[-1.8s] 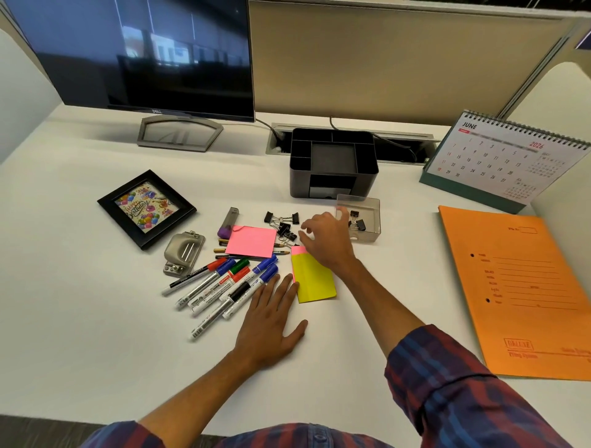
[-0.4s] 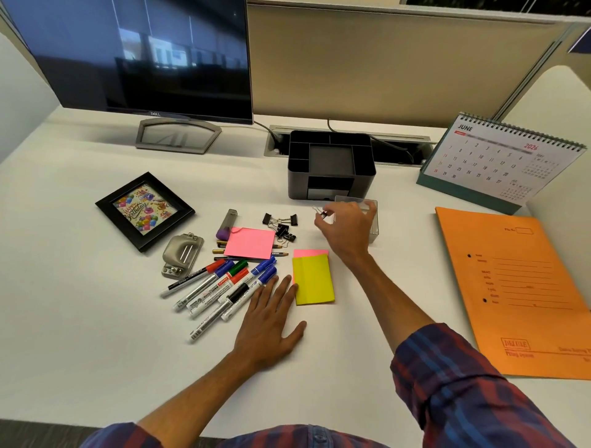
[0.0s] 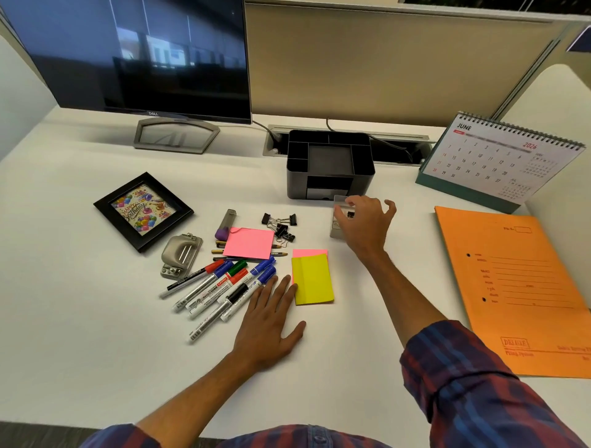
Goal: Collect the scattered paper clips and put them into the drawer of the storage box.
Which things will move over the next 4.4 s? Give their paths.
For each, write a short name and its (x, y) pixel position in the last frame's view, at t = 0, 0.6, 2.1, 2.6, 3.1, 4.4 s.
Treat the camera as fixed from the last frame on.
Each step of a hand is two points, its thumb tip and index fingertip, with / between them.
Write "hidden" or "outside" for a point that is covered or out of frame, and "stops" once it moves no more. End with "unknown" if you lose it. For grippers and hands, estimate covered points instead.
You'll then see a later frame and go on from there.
black binder clip: (350, 213) (342, 224) hidden hidden hidden hidden
black binder clip: (279, 233) (279, 233) (279, 233) (280, 231) (294, 215) hidden
right hand: (339, 203)/(347, 202) (283, 237)/(290, 230) (302, 226)/(305, 215) (276, 230)/(280, 226) (291, 218)/(296, 209) (291, 234)/(277, 221)

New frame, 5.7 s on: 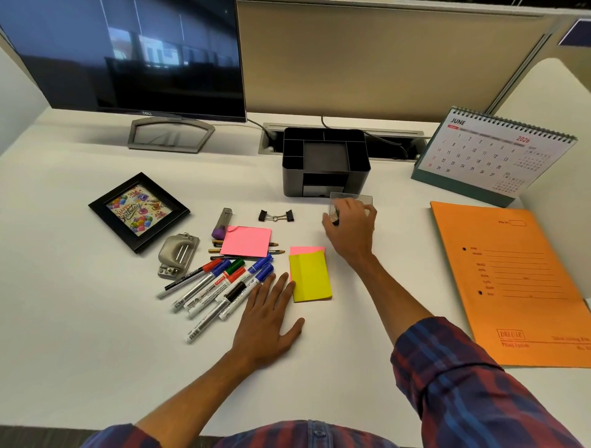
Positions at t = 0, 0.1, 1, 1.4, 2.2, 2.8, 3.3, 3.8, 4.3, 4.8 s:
black binder clip: (289, 216) (289, 216) (295, 216) (341, 210) hidden hidden hidden hidden hidden hidden
black binder clip: (263, 216) (263, 216) (263, 216) (263, 216) (263, 216) (263, 216) (288, 204) (347, 213) hidden hidden
left hand: (302, 316)/(291, 279) (302, 316)/(291, 279) (301, 316)/(292, 279) (302, 317)/(291, 279) (302, 316)/(292, 279) (301, 316)/(292, 278) (301, 317)/(291, 279) (302, 317)/(291, 278) (303, 311)/(290, 274) (330, 251)/(311, 227)
right hand: (325, 212)/(335, 205) (309, 216)/(317, 204) (294, 218)/(294, 206) (334, 210)/(342, 197) (282, 223)/(289, 212) (260, 220)/(266, 208) (285, 208)/(293, 200) (341, 212)/(351, 206) (360, 226)/(372, 210) (365, 232)/(366, 233)

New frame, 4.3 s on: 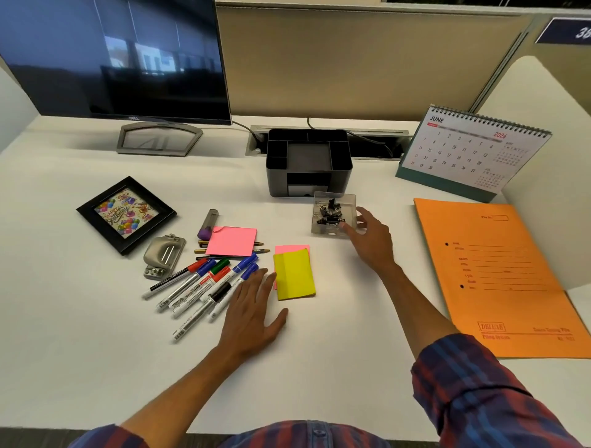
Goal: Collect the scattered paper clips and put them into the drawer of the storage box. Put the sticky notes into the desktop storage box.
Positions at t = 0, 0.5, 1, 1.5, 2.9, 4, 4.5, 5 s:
clear plastic drawer: (334, 214) (333, 215) (318, 208) (309, 191) (307, 181) stops
left hand: (286, 308)/(273, 272) (313, 249)/(295, 226) (303, 228)/(296, 213) (297, 212)/(289, 198) (287, 177)/(274, 167) (282, 238)/(276, 217) (281, 285)/(273, 260) (285, 310)/(277, 279)
right hand: (342, 223)/(355, 208) (348, 230)/(349, 231) (334, 222)/(335, 219) (326, 204)/(328, 201) (323, 174)/(333, 167) (310, 226)/(312, 218) (290, 272)/(294, 249) (290, 274)/(301, 247)

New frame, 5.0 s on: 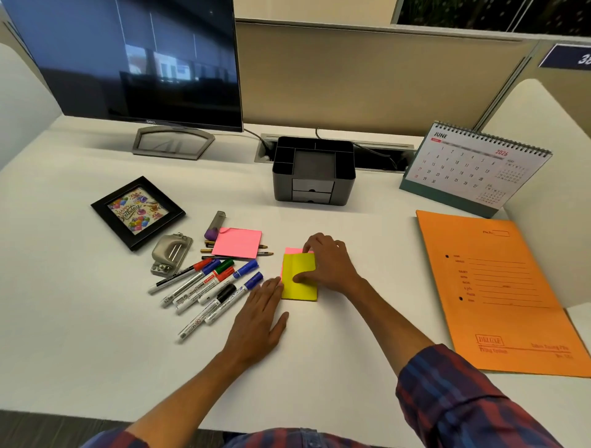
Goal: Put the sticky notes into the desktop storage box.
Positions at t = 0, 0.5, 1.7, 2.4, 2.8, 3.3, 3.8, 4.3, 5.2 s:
yellow sticky note pad: (299, 276) (301, 264) (295, 122) (289, 133) stops
rectangular pink sticky note pad: (293, 251) (293, 251) (293, 251) (293, 251) (293, 251) (293, 251) (297, 266) (297, 254) (296, 119)
left hand: (286, 312)/(280, 282) (287, 310)/(271, 273) (289, 305)/(271, 267) stops
right hand: (293, 278)/(304, 252) (298, 260)/(301, 241) (315, 118)/(310, 117) (305, 129)/(302, 126) (306, 141)/(304, 136) (300, 228)/(302, 222) (292, 272)/(300, 246) (301, 251)/(297, 234) (314, 110)/(307, 104)

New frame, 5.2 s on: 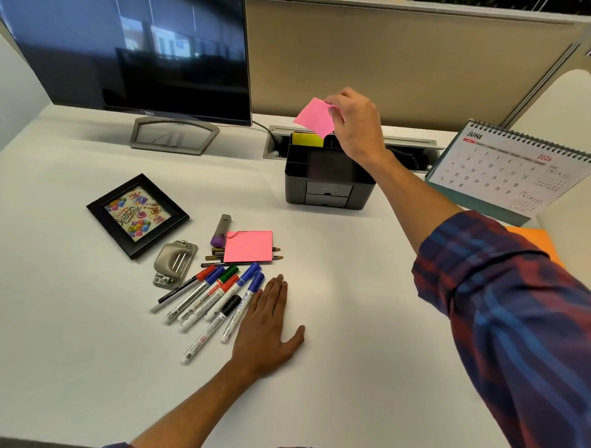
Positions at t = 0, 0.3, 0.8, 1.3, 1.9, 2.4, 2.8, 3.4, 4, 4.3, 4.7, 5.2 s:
rectangular pink sticky note pad: (316, 117) (310, 122) (303, 139) (303, 139) (303, 139) (303, 139) (303, 139) (303, 139) (303, 139) (303, 139) hidden hidden
square pink sticky note pad: (248, 247) (248, 247) (248, 247) (248, 247) (248, 247) (245, 247) (245, 242) (264, 189) (310, 118) (312, 131) (306, 141) (306, 141)
right hand: (336, 106)/(327, 99) (325, 108)/(314, 104) (317, 121)/(309, 109) (294, 154)/(290, 152) (264, 228)/(275, 222) (256, 240)/(271, 242) (265, 234)/(267, 235) (283, 185)/(284, 174) (328, 106)/(324, 103) (328, 114)/(319, 114) (314, 123)/(309, 112) (310, 154)/(307, 149)

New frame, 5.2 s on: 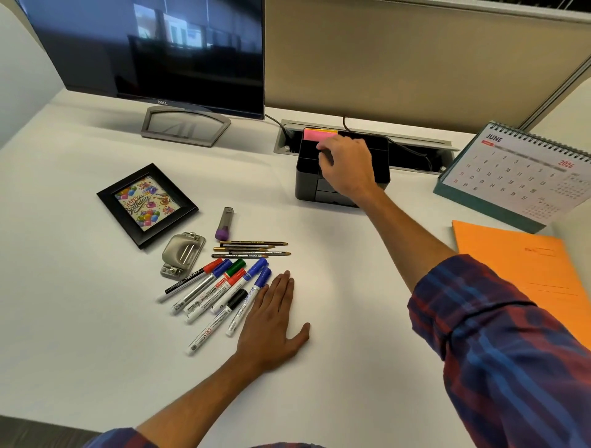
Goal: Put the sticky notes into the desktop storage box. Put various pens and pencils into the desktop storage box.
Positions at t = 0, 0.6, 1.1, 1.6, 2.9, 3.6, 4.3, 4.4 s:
white marker with dark blue cap: (248, 302) (248, 302) (249, 303) (247, 300) (394, 161) (386, 178) stops
right hand: (324, 151)/(320, 146) (283, 247)/(281, 236) (258, 290)/(261, 272) (267, 288)/(269, 278) (400, 142)/(411, 138) (314, 222)/(315, 217) (259, 275)/(256, 264) (261, 280)/(259, 269)

